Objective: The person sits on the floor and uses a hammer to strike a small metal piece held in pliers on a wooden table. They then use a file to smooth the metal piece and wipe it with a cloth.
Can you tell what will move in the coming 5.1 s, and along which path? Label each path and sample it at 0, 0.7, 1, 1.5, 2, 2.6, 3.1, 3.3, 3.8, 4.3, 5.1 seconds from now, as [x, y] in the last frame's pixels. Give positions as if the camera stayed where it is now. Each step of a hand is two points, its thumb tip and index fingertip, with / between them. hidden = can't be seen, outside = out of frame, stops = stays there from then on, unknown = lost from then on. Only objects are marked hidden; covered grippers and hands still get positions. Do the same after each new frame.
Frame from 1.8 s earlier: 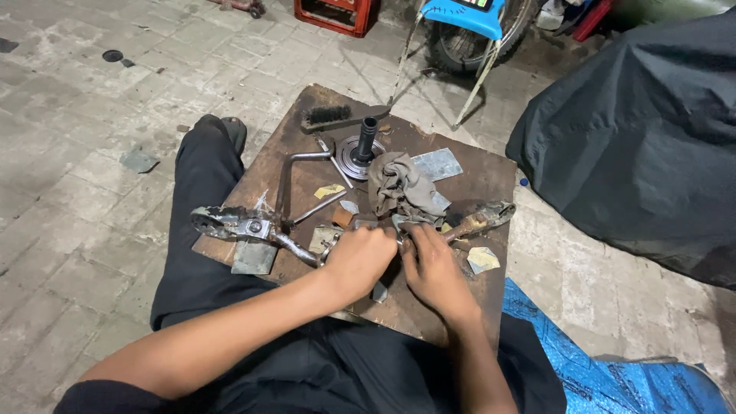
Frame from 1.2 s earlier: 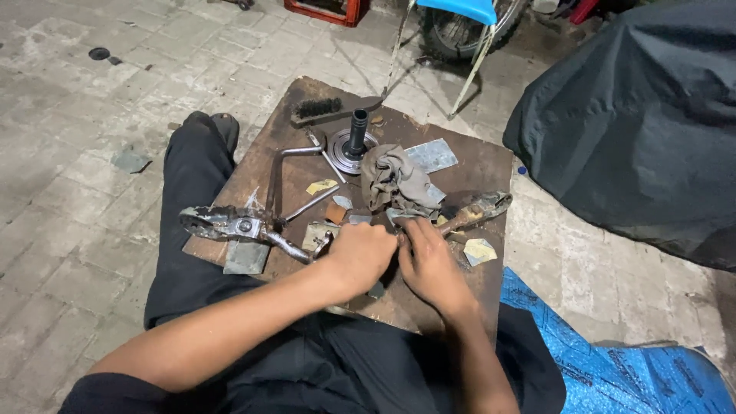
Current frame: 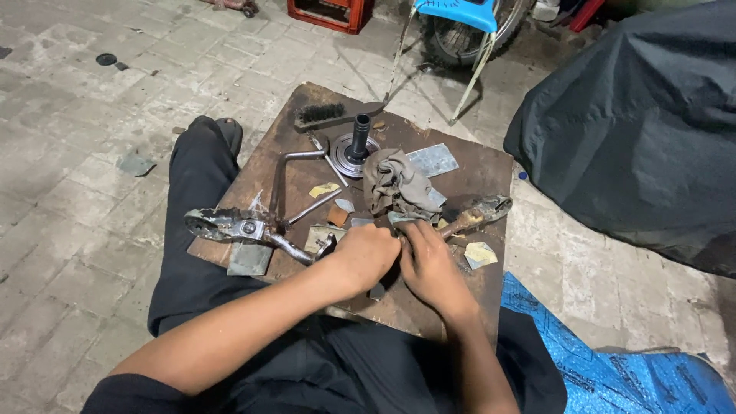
small piece of sandpaper: hidden hidden hidden hidden hidden hidden hidden hidden [378, 238] [363, 227] hidden
left hand: [380, 247]/[377, 256] [375, 252]/[370, 260] [368, 249]/[368, 258] [373, 238]/[373, 238] [367, 240]/[371, 233] [365, 259]/[352, 244] [389, 254]/[374, 235] [388, 255]/[375, 239] [380, 256]/[363, 243] [355, 238]/[352, 235] [367, 230]/[356, 236]
right hand: [402, 241]/[394, 233] [402, 242]/[393, 231] [403, 240]/[393, 232] [404, 246]/[394, 232] [401, 247]/[390, 234] [401, 248]/[391, 236] [399, 245]/[397, 245] [399, 244]/[395, 241] [399, 243]/[392, 237] [386, 260]/[385, 237] [386, 259]/[387, 244]

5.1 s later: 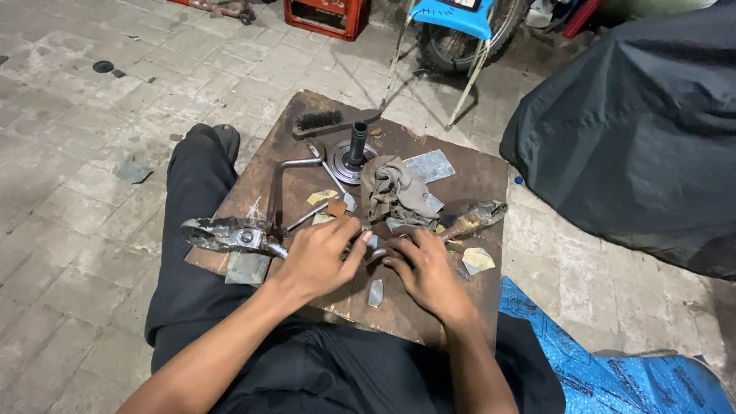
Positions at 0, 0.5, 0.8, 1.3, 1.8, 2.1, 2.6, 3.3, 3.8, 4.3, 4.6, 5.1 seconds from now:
left hand: [365, 233]/[355, 240] [380, 240]/[378, 236] [391, 240]/[392, 232] [386, 242]/[389, 231] [379, 230]/[379, 222] [361, 241]/[356, 238] [363, 245]/[354, 239] [364, 245]/[358, 231] stops
right hand: [385, 262]/[385, 247] [399, 256]/[398, 247] [405, 265]/[399, 237] [393, 250]/[396, 236] [419, 235]/[421, 237] [418, 235]/[416, 232] [396, 251]/[389, 245] [401, 260]/[393, 251] [388, 261]/[378, 246] [382, 261]/[371, 250] [392, 256]/[381, 240] [387, 259]/[377, 245]

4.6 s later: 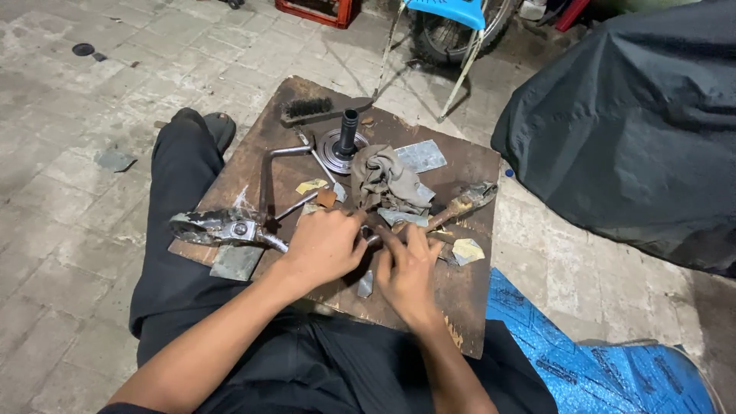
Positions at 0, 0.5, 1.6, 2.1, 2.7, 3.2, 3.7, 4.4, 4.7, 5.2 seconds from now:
right hand: [386, 250]/[375, 234] [381, 253]/[370, 239] [386, 240]/[385, 235] [383, 241]/[383, 237] stops

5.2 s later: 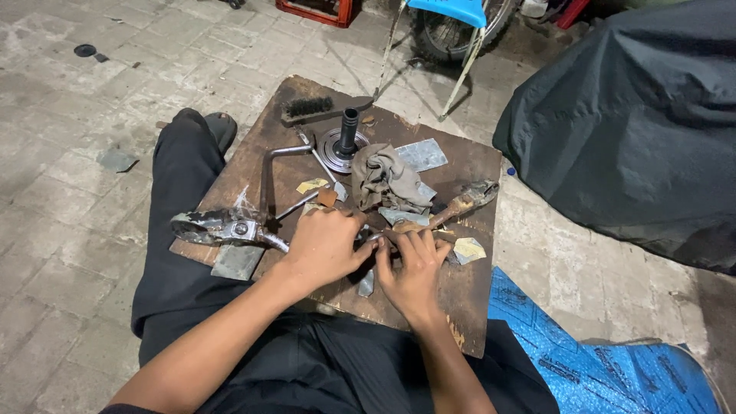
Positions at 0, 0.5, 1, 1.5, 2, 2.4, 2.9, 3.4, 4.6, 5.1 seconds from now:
right hand: [382, 239]/[384, 242] [383, 242]/[383, 238] [382, 241]/[382, 239] [388, 237]/[385, 237] [382, 239]/[379, 237] [383, 241]/[378, 237] [385, 239]/[381, 235] [381, 243]/[376, 238] [372, 249]/[368, 244] [374, 246]/[372, 243]

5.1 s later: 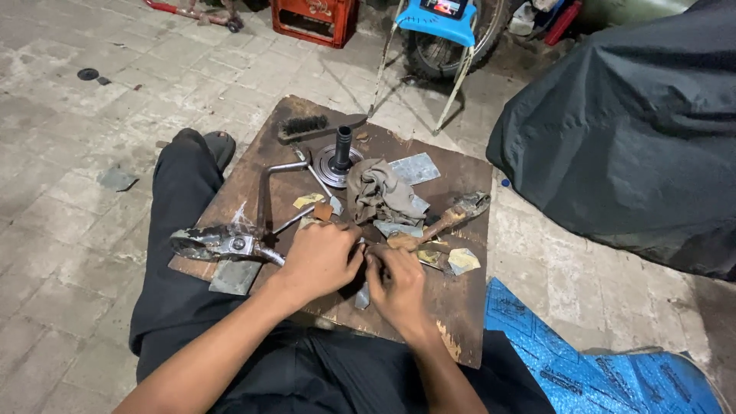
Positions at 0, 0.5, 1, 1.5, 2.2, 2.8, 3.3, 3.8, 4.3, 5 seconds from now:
small piece of sandpaper: hidden hidden hidden hidden [371, 246] [365, 247] [366, 251] [358, 248] [356, 244] [363, 256]
left hand: [356, 248]/[349, 243] [355, 250]/[350, 241] [355, 249]/[351, 242] [355, 249]/[349, 244] [353, 248]/[344, 248] [351, 249]/[349, 240] [350, 240]/[352, 224] [350, 230]/[346, 215] [347, 236]/[349, 223] [349, 238]/[351, 223]
right hand: [369, 258]/[367, 255] [379, 254]/[376, 254] [367, 263]/[365, 249] [376, 252]/[372, 248] [376, 249]/[372, 245] [370, 252]/[365, 247] [364, 268]/[360, 264] [365, 288]/[359, 259] [365, 296]/[360, 261] [363, 295]/[362, 266]

